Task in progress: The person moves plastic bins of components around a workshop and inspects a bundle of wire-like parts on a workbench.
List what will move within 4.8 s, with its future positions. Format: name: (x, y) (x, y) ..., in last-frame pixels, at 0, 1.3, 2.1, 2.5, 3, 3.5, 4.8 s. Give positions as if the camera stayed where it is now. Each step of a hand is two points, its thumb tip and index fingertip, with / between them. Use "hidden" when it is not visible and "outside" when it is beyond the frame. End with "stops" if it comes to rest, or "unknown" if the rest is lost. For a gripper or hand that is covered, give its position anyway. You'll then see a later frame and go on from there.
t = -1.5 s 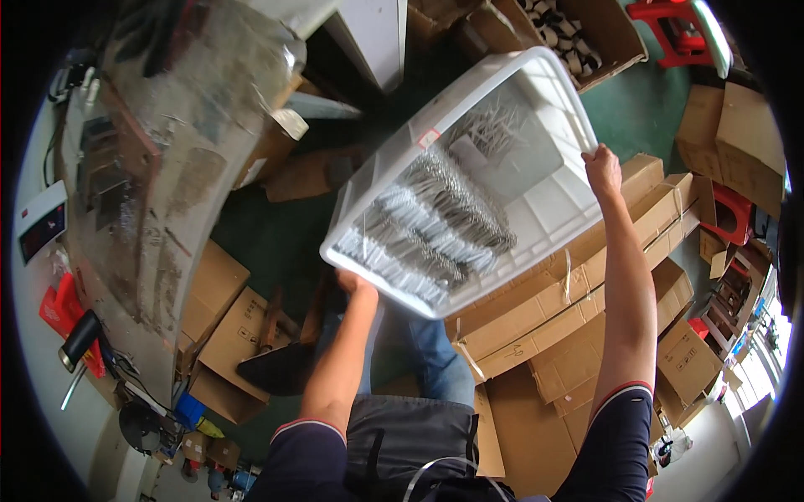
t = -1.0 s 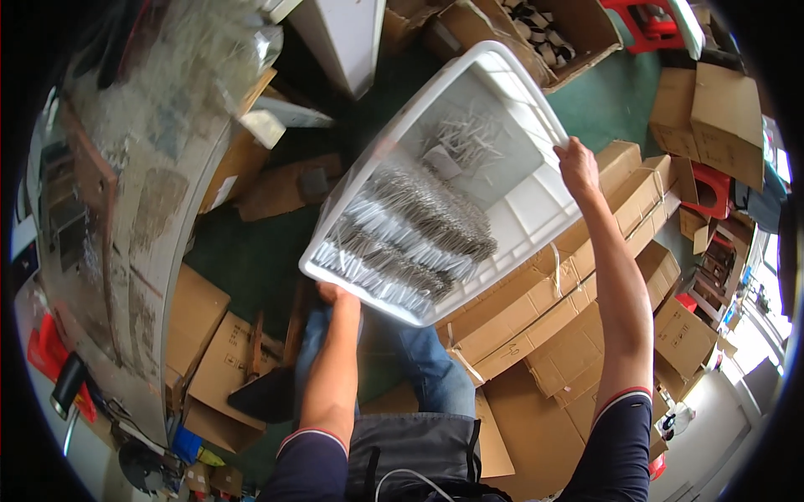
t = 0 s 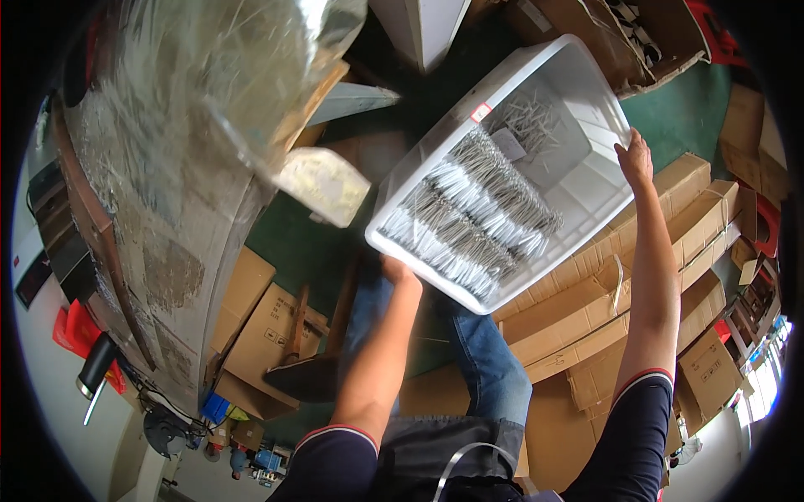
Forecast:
white plastic bin: (505, 176) (515, 188) (511, 189) (509, 186) (516, 187) (509, 179) (512, 182)
foot pedal on cardboard strip: (371, 156) (371, 156) (344, 177) (333, 196) (345, 170) stops
left hand: (390, 243)/(398, 235) (353, 190)/(344, 177) (355, 189)/(352, 159) (336, 180)/(316, 174) (357, 220)/(354, 213) (209, 228)/(190, 227) (215, 177)/(165, 174)
right hand: (623, 148)/(635, 136) (542, 271)/(542, 268) (542, 270)/(548, 264) stops

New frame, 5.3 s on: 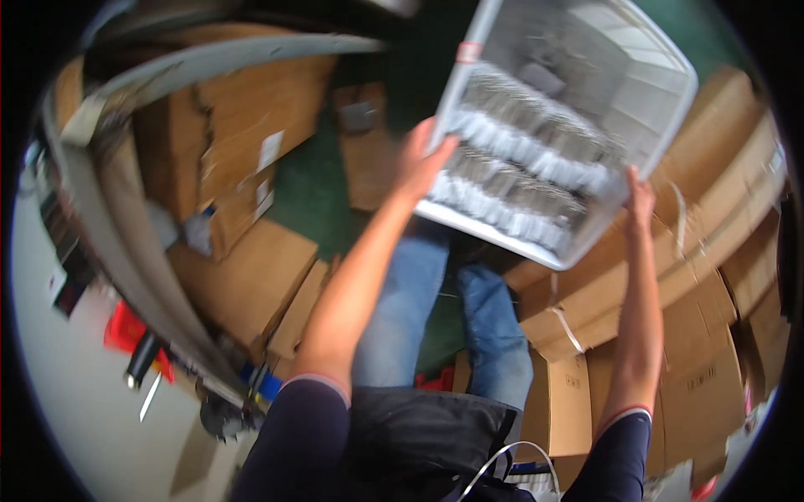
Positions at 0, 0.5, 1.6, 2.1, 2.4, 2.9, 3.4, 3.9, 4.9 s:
white plastic bin: (553, 119) (560, 118) (568, 138) (567, 113) (570, 124) (593, 124) stops
large bundle of wire brushes: (538, 128) (540, 131) (556, 166) (541, 126) (545, 130) (552, 128) (545, 134) (543, 131) (537, 130)
left hand: (453, 142)/(441, 125) (456, 110)/(441, 112) (465, 130)/(457, 117) (459, 89)/(451, 75) (464, 92)/(456, 79) (504, 108)/(474, 68) (521, 104)/(486, 64) (516, 105)/(475, 63) (522, 90)/(501, 69)
right hand: (637, 172)/(630, 177) (626, 160)/(622, 181) (646, 216)/(636, 239) (622, 177)/(617, 201) (623, 181)/(616, 203) (603, 175)/(609, 188) (613, 173)/(589, 176) (610, 171)/(594, 175) (611, 164)/(583, 154)

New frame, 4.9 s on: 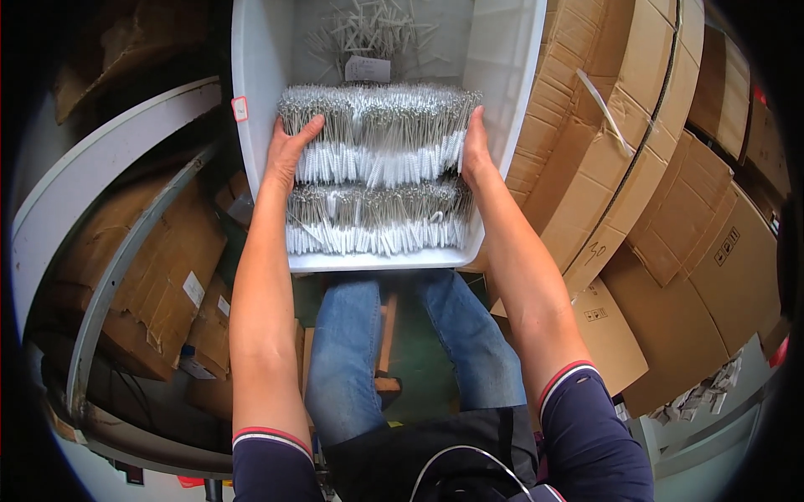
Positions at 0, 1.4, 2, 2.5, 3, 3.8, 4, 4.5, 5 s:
large bundle of wire brushes: (378, 134) (374, 118) (377, 131) stops
left hand: (322, 119)/(306, 106) (328, 109)/(323, 108) (323, 110)/(313, 102) (326, 114)/(319, 108) (325, 121)/(325, 110) (324, 126)/(328, 110) (322, 117)/(333, 111) (326, 114)/(330, 107) (330, 115)/(329, 104)
right hand: (482, 105)/(455, 112) (425, 106)/(427, 115) (447, 104)/(437, 116) (443, 107)/(433, 121) (442, 109)/(428, 119) (440, 114)/(427, 119) (447, 108)/(428, 118) (444, 103)/(427, 115) (450, 101)/(431, 116)

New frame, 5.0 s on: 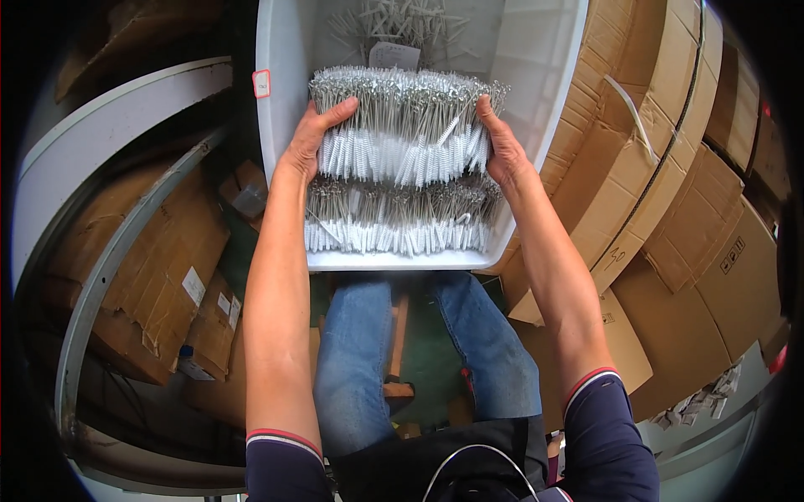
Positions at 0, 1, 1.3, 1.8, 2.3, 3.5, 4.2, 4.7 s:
large bundle of wire brushes: (404, 125) (404, 124) (402, 124) (403, 123) (404, 126) (423, 136) (434, 128) (465, 144)
left hand: (354, 102)/(349, 93) (355, 99)/(352, 90) (356, 100)/(353, 90) (355, 103)/(357, 92) (356, 106)/(358, 93) (352, 119)/(364, 97) unknown
right hand: (482, 97)/(456, 112) (468, 104)/(455, 109) (468, 102)/(453, 110) (472, 103)/(456, 109) (475, 105)/(457, 109) (504, 115)/(481, 111) (539, 114)/(510, 101) (615, 135)/(561, 101)

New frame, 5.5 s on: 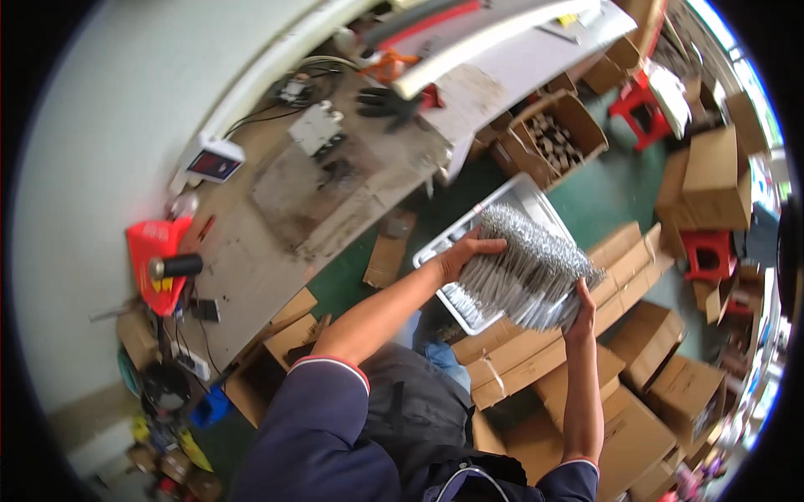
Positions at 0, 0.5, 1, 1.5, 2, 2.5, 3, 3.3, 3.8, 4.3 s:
large bundle of wire brushes: (528, 266) (328, 241) (211, 255) (214, 245) (218, 235) (224, 230) (224, 227) (227, 221) stops
left hand: (503, 244)/(512, 229) (252, 246)/(285, 226) (179, 274)/(193, 263) (185, 255)/(196, 250) (186, 249)/(199, 251) (186, 262)/(201, 266) (191, 282)/(198, 285) (234, 293)/(230, 296) (260, 288)/(256, 291) (205, 284)/(204, 286)
right hand: (581, 279)/(567, 268) (383, 200)/(374, 203) (204, 213)/(210, 222) (207, 210)/(219, 210) (214, 200)/(240, 201) (226, 180)/(256, 179) (237, 168)/(268, 157) (269, 178)/(286, 160) (385, 332)/(392, 326) (393, 327)/(402, 324)

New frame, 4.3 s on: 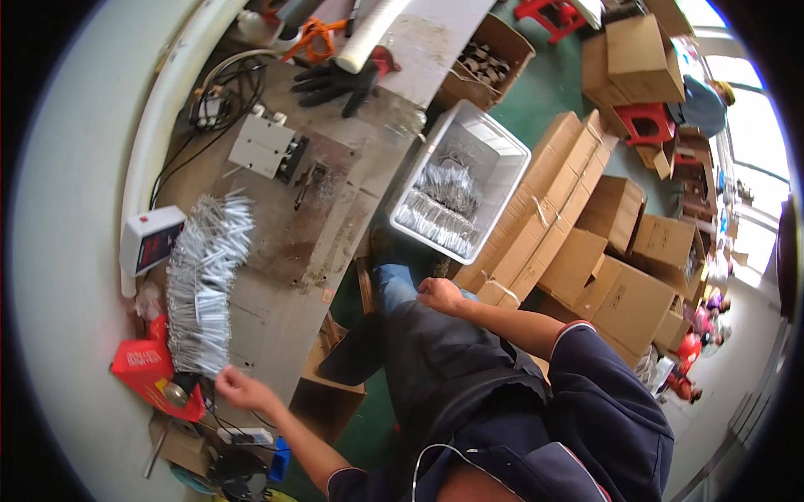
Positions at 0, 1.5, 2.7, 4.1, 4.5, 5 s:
left hand: (230, 368)/(229, 369) (441, 184)/(437, 170) (435, 180)/(409, 170) (439, 174)/(426, 172) (437, 174)/(426, 172) (441, 173)/(436, 173)
right hand: (418, 298)/(421, 290) (464, 180)/(465, 177) (466, 199)/(475, 208) (468, 185)/(464, 187) stops

